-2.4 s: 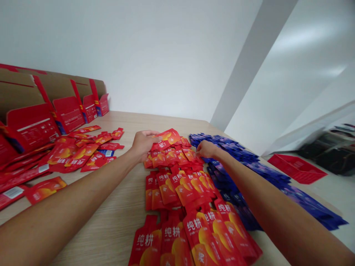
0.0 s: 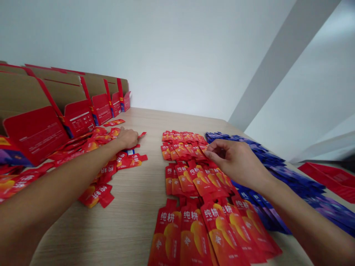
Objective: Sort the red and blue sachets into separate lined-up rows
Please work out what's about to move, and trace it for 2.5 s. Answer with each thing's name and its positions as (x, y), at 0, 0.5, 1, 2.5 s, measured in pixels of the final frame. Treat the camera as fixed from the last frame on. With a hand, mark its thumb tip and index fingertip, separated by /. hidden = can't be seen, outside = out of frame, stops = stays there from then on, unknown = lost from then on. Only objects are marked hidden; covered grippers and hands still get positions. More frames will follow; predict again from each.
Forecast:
red sachet: (140, 137) (167, 115) (226, 144) (232, 157)
left hand: (142, 144)/(137, 142) (164, 116)/(164, 120) (201, 164)/(201, 157) (237, 154)/(232, 158)
right hand: (207, 151)/(209, 158) (208, 133)/(215, 144) (223, 144)/(235, 152) (229, 157)/(234, 163)

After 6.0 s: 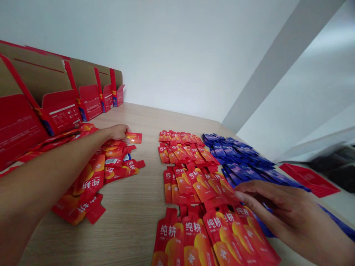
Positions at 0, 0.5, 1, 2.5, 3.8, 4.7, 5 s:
red sachet: (132, 137) (198, 153) (235, 202) hidden hidden hidden hidden
red sachet: hidden hidden hidden (71, 183) (205, 257) (204, 251) (204, 249)
red sachet: (78, 208) (78, 208) (78, 208) (78, 208) (78, 208) (45, 222) (142, 192)
left hand: (130, 143)/(130, 137) (173, 134)/(176, 132) (183, 227)/(189, 180) outside/(172, 257) outside outside outside/(165, 251)
right hand: (239, 194)/(233, 200) (196, 150)/(201, 154) (216, 196)/(230, 200) (97, 185)/(83, 179) (186, 211)/(187, 209) (65, 228)/(75, 234) (172, 178)/(155, 176)

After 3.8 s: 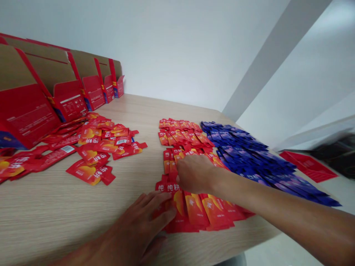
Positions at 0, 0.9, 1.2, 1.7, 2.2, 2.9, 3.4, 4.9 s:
red sachet: (90, 172) (71, 180) (143, 157) (193, 163) (196, 164) (193, 162) (193, 162) hidden
red sachet: hidden hidden hidden hidden hidden hidden (128, 130) (190, 153)
left hand: (154, 236)/(177, 214) (156, 240)/(181, 208) (150, 208)/(162, 199) (179, 178)/(183, 168) (182, 181)/(186, 166) (137, 144)/(135, 121) (126, 135)/(126, 130) (208, 147)/(207, 149)
right hand: (180, 176)/(181, 176) (87, 185)/(94, 191) (167, 147)/(153, 147) (201, 154)/(184, 150) (207, 162)/(192, 156) (203, 166)/(191, 158) (203, 161)/(193, 156) (236, 182)/(246, 193)

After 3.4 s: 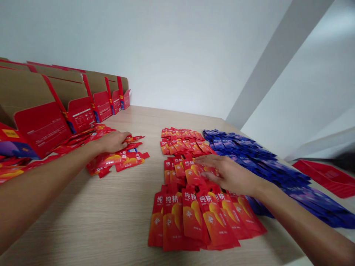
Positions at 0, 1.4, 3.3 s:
red sachet: (132, 140) (189, 163) (195, 172)
red sachet: (131, 161) (131, 161) (136, 153)
left hand: (130, 145)/(130, 140) (205, 157)/(205, 159) (129, 160)/(135, 155)
right hand: (203, 171)/(193, 166) (238, 195)/(252, 208) (222, 179)/(225, 189)

